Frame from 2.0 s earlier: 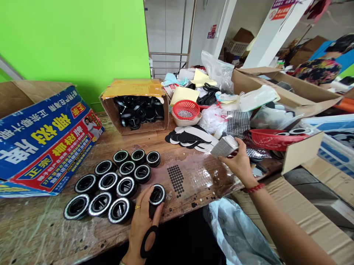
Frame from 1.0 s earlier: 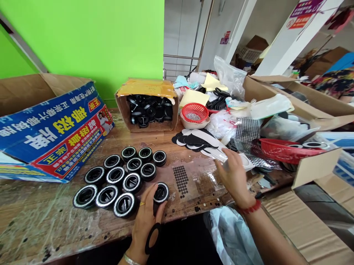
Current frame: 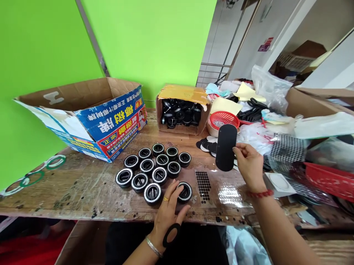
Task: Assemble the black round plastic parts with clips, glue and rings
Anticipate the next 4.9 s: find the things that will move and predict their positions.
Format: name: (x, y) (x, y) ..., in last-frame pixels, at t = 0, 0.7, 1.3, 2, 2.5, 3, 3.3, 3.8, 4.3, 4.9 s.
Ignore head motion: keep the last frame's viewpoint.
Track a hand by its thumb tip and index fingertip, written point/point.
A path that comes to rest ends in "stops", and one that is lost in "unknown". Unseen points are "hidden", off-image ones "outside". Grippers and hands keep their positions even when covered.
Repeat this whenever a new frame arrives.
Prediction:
oblong ring sticker sheet: (226, 147) (184, 178) (170, 172) (178, 170) (194, 182) (190, 194) (183, 200) (175, 189) (181, 216) (196, 227)
flat black ring: (171, 235) (160, 217) (149, 217) (159, 210) (162, 221) (162, 235) (155, 224) (151, 207) (155, 223) (168, 224)
flat black ring: hidden hidden hidden (192, 180) (159, 190) (159, 198) (151, 196) (146, 191) (152, 196) (166, 196)
flat black ring: hidden hidden hidden hidden hidden hidden (194, 191) outside outside outside
left hand: (183, 204)/(182, 188) (191, 193)/(188, 183) (177, 181)/(181, 185) (180, 181)/(173, 194) (190, 195)/(192, 197) (195, 210)/(193, 192) (188, 202)/(186, 192) (173, 182)/(173, 181) (185, 198)/(182, 188) (202, 208)/(196, 203)
right hand: (233, 148)/(233, 146) (193, 189)/(190, 182) (184, 185)/(177, 183) (191, 186)/(194, 182) (196, 191)/(191, 188) (197, 192)/(194, 200) (203, 190)/(200, 195) outside (189, 192)/(185, 192) (215, 190)/(212, 194)

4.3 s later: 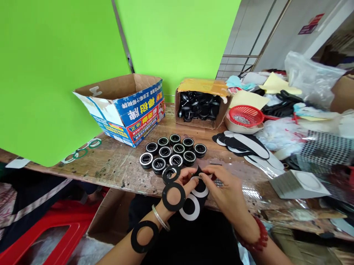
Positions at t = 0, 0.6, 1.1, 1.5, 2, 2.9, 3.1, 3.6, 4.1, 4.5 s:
black round plastic part: (199, 179) (199, 179) (199, 179) (199, 179) (199, 179) (199, 179) (199, 179) (200, 188) stops
oblong ring sticker sheet: (196, 193) (211, 205) (289, 260) outside hidden hidden hidden hidden hidden hidden
flat black ring: (174, 196) (185, 198) (192, 213) (185, 209) (159, 208) (174, 210) (191, 209) (180, 217) (181, 212) (181, 212)
flat black ring: (171, 174) (184, 175) (192, 186) (187, 188) (160, 183) (170, 186) (182, 187) (174, 191) stops
flat black ring: (144, 236) (155, 235) (176, 242) (158, 246) (133, 251) (143, 252) (163, 244) (150, 257) (154, 254) (153, 254)
flat black ring: hidden (224, 179) (299, 256) outside (265, 244) (204, 187) (217, 177) (207, 188) (202, 186) (202, 186)
left hand: (201, 180)/(198, 172) (217, 189)/(211, 186) (228, 205)/(216, 192) (215, 194)/(206, 188) (192, 188)/(187, 187) (201, 192)/(195, 189) (205, 189)/(197, 167) (197, 196)/(193, 179) (196, 188)/(191, 179) (194, 188)/(190, 178)
right hand: (205, 173)/(201, 173) (232, 176)/(228, 180) (299, 246)/(295, 255) outside (278, 250)/(273, 254) (211, 187)/(214, 196) (222, 180)/(224, 187) (214, 187)/(214, 192) (207, 183)/(206, 184) (206, 184)/(206, 184)

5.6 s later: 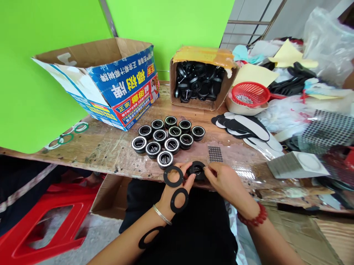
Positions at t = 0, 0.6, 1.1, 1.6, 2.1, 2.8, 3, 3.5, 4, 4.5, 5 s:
black round plastic part: (197, 172) (196, 170) (190, 174) (148, 162) (112, 153) stops
black round plastic part: (165, 160) (165, 160) (165, 160) (165, 160) (194, 165) (198, 165) (198, 165) (198, 165) (198, 165) (198, 165) (193, 164)
flat black ring: (179, 200) (183, 197) (175, 204) (167, 198) (159, 193) (178, 203) (179, 192) (195, 193) (183, 183) (191, 192) (207, 167)
flat black ring: (173, 176) (175, 176) (168, 180) (160, 175) (152, 170) (173, 170) (160, 163) (166, 165) (170, 164) (161, 163) (175, 165)
flat black ring: (152, 237) (157, 230) (145, 242) (137, 238) (130, 233) (150, 231) (143, 223) (153, 221) (157, 222) (148, 218) (156, 219)
flat black ring: (197, 169) (196, 168) (191, 172) (146, 160) (111, 151) stops
left hand: (192, 175)/(194, 164) (199, 178)/(194, 158) (191, 176)/(189, 161) unknown
right hand: (206, 168)/(211, 175) (192, 167)/(198, 165) (201, 166)/(200, 162) (169, 167)/(166, 166) (191, 169)/(192, 169) (183, 202)/(175, 204) (194, 207)/(184, 209) (211, 207)/(202, 210) (220, 191)/(215, 187) (209, 216)/(200, 217) (215, 164)/(218, 172)

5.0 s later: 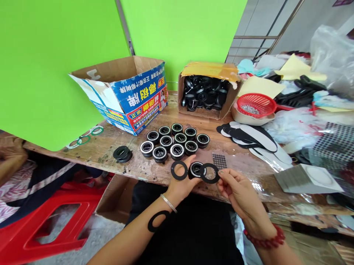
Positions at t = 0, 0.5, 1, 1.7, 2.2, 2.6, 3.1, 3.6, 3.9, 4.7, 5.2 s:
black round plastic part: (196, 170) (191, 174) (190, 174) (190, 174) (190, 174) (190, 173) (190, 173) (190, 173) (192, 172) (131, 163) (131, 164)
black round plastic part: (160, 154) (160, 154) (160, 154) (160, 154) (160, 154) (160, 154) (160, 154) (160, 154) (160, 154) (159, 154) (193, 169)
flat black ring: (210, 173) (192, 172) (191, 172) (191, 171) (191, 172) (191, 172) (190, 172) (190, 172) (192, 170) (130, 162) (130, 162)
flat black ring: (179, 170) (159, 172) (159, 171) (159, 171) (159, 171) (159, 172) (160, 170) (159, 170) (162, 170) (107, 172) (147, 174)
flat black ring: (159, 221) (139, 229) (140, 226) (140, 226) (140, 226) (140, 227) (143, 226) (141, 226) (147, 225) (103, 232) (120, 241)
left hand: (200, 178)/(197, 157) (182, 173)/(180, 165) (183, 171)/(180, 165) (184, 170)/(180, 164) (184, 170)/(180, 165) (183, 170)/(180, 164) (184, 172)/(180, 163) (181, 168)/(179, 162) (187, 171)/(179, 161) (128, 161)/(125, 159) (165, 174)/(168, 167)
right hand: (217, 170)/(220, 179) (198, 169)/(198, 170) (196, 168)/(197, 170) (196, 168)/(197, 169) (195, 169)/(197, 169) (195, 168)/(196, 170) (197, 170)/(199, 176) (186, 164)/(194, 166) (186, 178)/(192, 165) (162, 162)/(160, 157) (196, 176)/(192, 172)

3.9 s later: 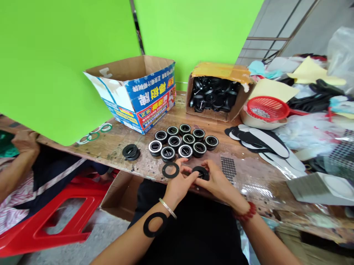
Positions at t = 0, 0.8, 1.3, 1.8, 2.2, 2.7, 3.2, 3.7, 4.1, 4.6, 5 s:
black round plastic part: (200, 174) (140, 161) stops
black round plastic part: (168, 154) (167, 154) (203, 172) (207, 172) (206, 172) (194, 177) (195, 179) stops
flat black ring: (200, 172) (139, 160) stops
flat black ring: (170, 170) (118, 169) (157, 174) (205, 187) (227, 175) (210, 176) (197, 177) (196, 177) stops
flat black ring: (155, 225) (113, 228) (130, 239) (148, 237) (165, 213) (142, 221) (140, 226) (140, 225) (140, 226) (143, 221) (146, 205)
left hand: (196, 172)/(188, 162) (137, 159)/(134, 157) (174, 174)/(178, 168) (197, 186)/(206, 186) (204, 166)/(205, 163) (193, 170)/(187, 174) (187, 174)/(187, 178) (187, 174)/(187, 178) (188, 174)/(187, 178) (191, 174)/(188, 173) (198, 172)/(197, 170)
right hand: (195, 180)/(200, 167) (170, 162)/(168, 157) (205, 179)/(202, 174) (215, 196)/(209, 201) (235, 180)/(238, 184) (218, 174)/(220, 179) (203, 174)/(203, 176) (202, 174)/(203, 179) (201, 174)/(203, 180) (201, 174)/(205, 180) (190, 167)/(199, 175)

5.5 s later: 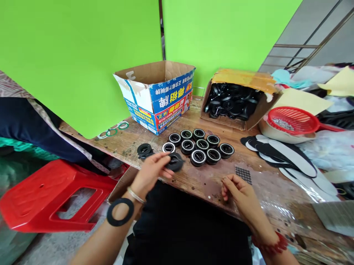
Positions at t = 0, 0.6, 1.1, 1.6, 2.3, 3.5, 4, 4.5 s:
black round plastic part: (174, 163) (146, 148) stops
black round plastic part: (199, 158) (202, 164) (212, 184) (211, 179) (196, 178) (206, 182) (206, 182) (209, 181)
flat black ring: (174, 161) (146, 147) stops
flat black ring: (120, 211) (128, 217) (167, 229) (167, 216) (160, 219) hidden hidden (205, 183)
left hand: (172, 159)/(172, 156) (170, 152)/(165, 150) (218, 199)/(215, 171) (213, 191)/(216, 171) (205, 191)/(199, 156) (196, 171)/(201, 153) (193, 160)/(196, 167) (210, 189)/(206, 186)
right hand: (220, 177)/(222, 185) (203, 171)/(201, 171) (218, 175)/(220, 179) (215, 178)/(215, 177) (200, 163)/(197, 166) (154, 230)/(147, 220) (214, 199)/(208, 201) (221, 182)/(219, 181)

